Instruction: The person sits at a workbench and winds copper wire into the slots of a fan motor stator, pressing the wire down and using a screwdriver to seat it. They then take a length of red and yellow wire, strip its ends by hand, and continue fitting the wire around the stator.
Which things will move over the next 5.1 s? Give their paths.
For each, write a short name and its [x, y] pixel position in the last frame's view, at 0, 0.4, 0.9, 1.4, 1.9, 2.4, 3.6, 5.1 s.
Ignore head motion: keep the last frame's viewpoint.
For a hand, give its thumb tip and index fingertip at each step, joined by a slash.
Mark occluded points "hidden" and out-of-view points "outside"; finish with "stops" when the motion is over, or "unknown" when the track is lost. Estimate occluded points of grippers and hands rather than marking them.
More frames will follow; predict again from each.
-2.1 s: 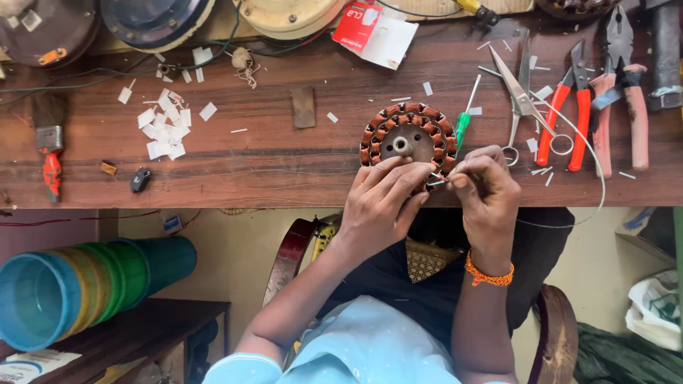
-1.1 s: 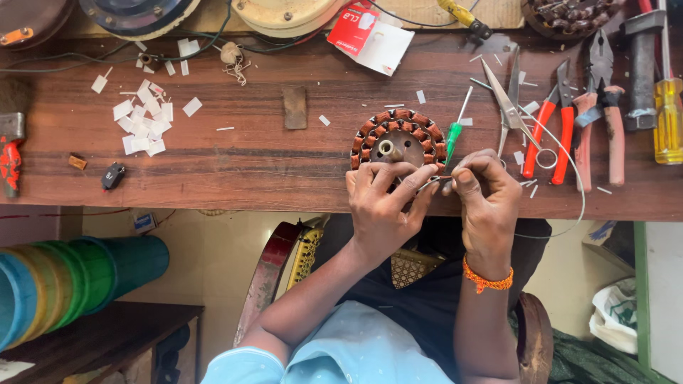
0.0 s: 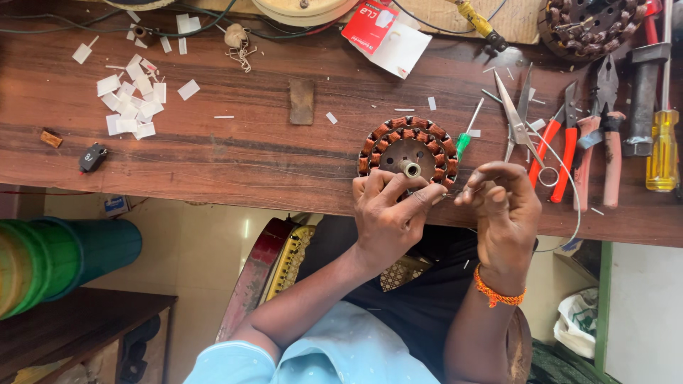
thin copper wire end: [452, 195] [458, 198] [457, 205] [459, 204] [445, 191] [446, 186] [454, 183] [443, 182]
right hand: [500, 192]/[484, 172] [482, 197]/[486, 189] [473, 214]/[478, 212] [493, 221]/[478, 210] [461, 207]/[449, 187] [450, 185]/[442, 193] [468, 179]/[476, 159] [452, 190]/[457, 178]

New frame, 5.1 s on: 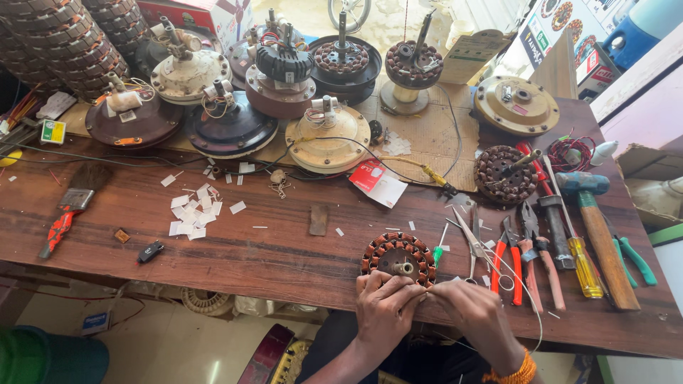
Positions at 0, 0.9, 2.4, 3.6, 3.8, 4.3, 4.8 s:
right hand: [436, 299]/[439, 288] [447, 306]/[431, 285] [444, 308]/[430, 287] [442, 309]/[432, 288] [436, 302]/[433, 287] [449, 285]/[455, 267] [431, 297]/[433, 289]

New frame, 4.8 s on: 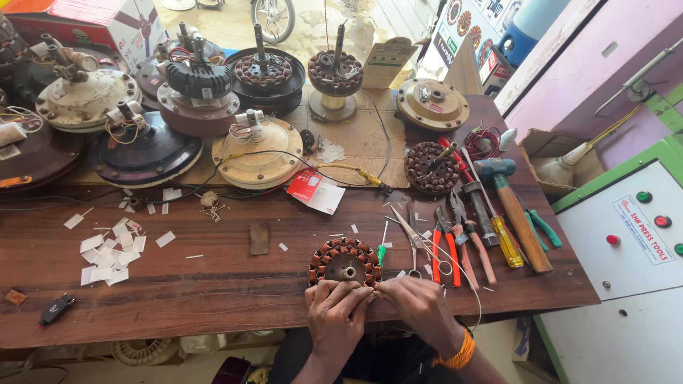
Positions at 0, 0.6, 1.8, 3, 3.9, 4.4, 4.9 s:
right hand: [382, 295]/[384, 287] [397, 289]/[386, 277] [393, 301]/[379, 286] [375, 300]/[375, 288] [393, 299]/[381, 286] [405, 274]/[405, 261] [393, 295]/[384, 284]

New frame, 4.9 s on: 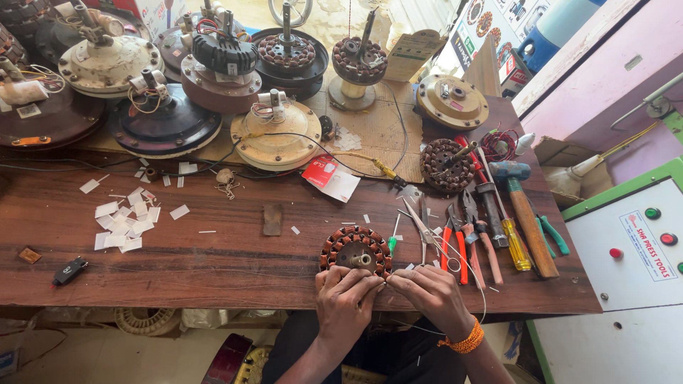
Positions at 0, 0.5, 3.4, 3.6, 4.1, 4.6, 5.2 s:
left hand: [379, 286]/[378, 279] [379, 287]/[378, 279] [346, 266]/[343, 259] [331, 273]/[330, 269] [340, 364]/[335, 359] [358, 366]/[358, 362] outside/[357, 379]

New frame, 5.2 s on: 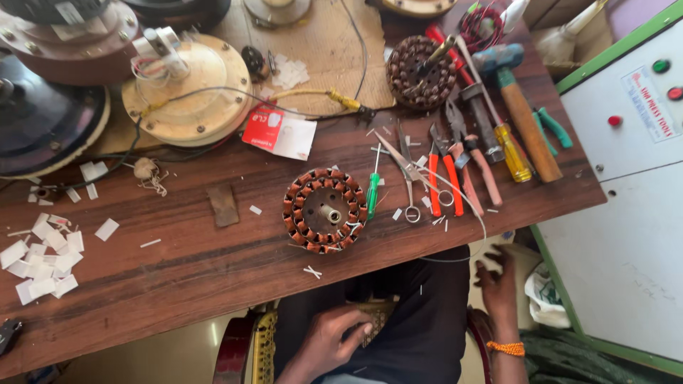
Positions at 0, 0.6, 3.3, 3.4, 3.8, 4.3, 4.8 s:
bundle of coloured wires with white sleeves: hidden hidden hidden outside [369, 300] [466, 271] [480, 274]
right hand: [479, 254]/[489, 239] [480, 252]/[475, 249] unknown

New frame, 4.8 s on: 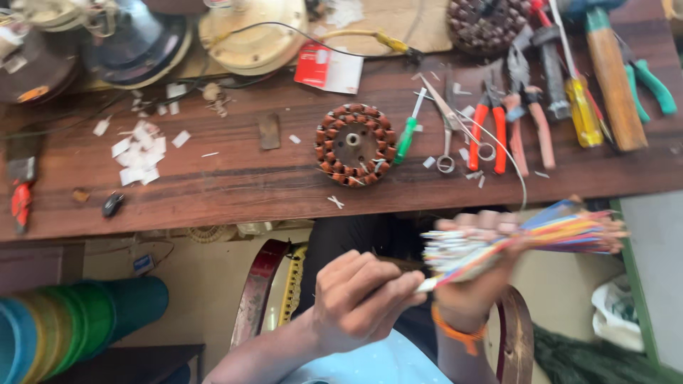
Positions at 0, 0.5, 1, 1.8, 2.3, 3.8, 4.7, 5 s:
bundle of coloured wires with white sleeves: [512, 240] [434, 208] hidden hidden hidden hidden hidden hidden
red and yellow lead wire with white sleeve: [470, 267] [294, 204] [190, 251] [358, 264] [384, 268] hidden hidden hidden
left hand: [417, 296]/[414, 278] [255, 248]/[258, 238] [169, 287]/[173, 283] [337, 263]/[336, 255] [344, 263]/[343, 254] [366, 217]/[369, 204] [386, 171]/[389, 159] [378, 180]/[393, 161]
right hand: [525, 247]/[498, 245] [441, 175]/[404, 174] [157, 162]/[136, 143] [374, 266]/[374, 255] [422, 279]/[425, 274] [437, 228]/[444, 223] [413, 166]/[418, 162] [411, 159]/[418, 152]

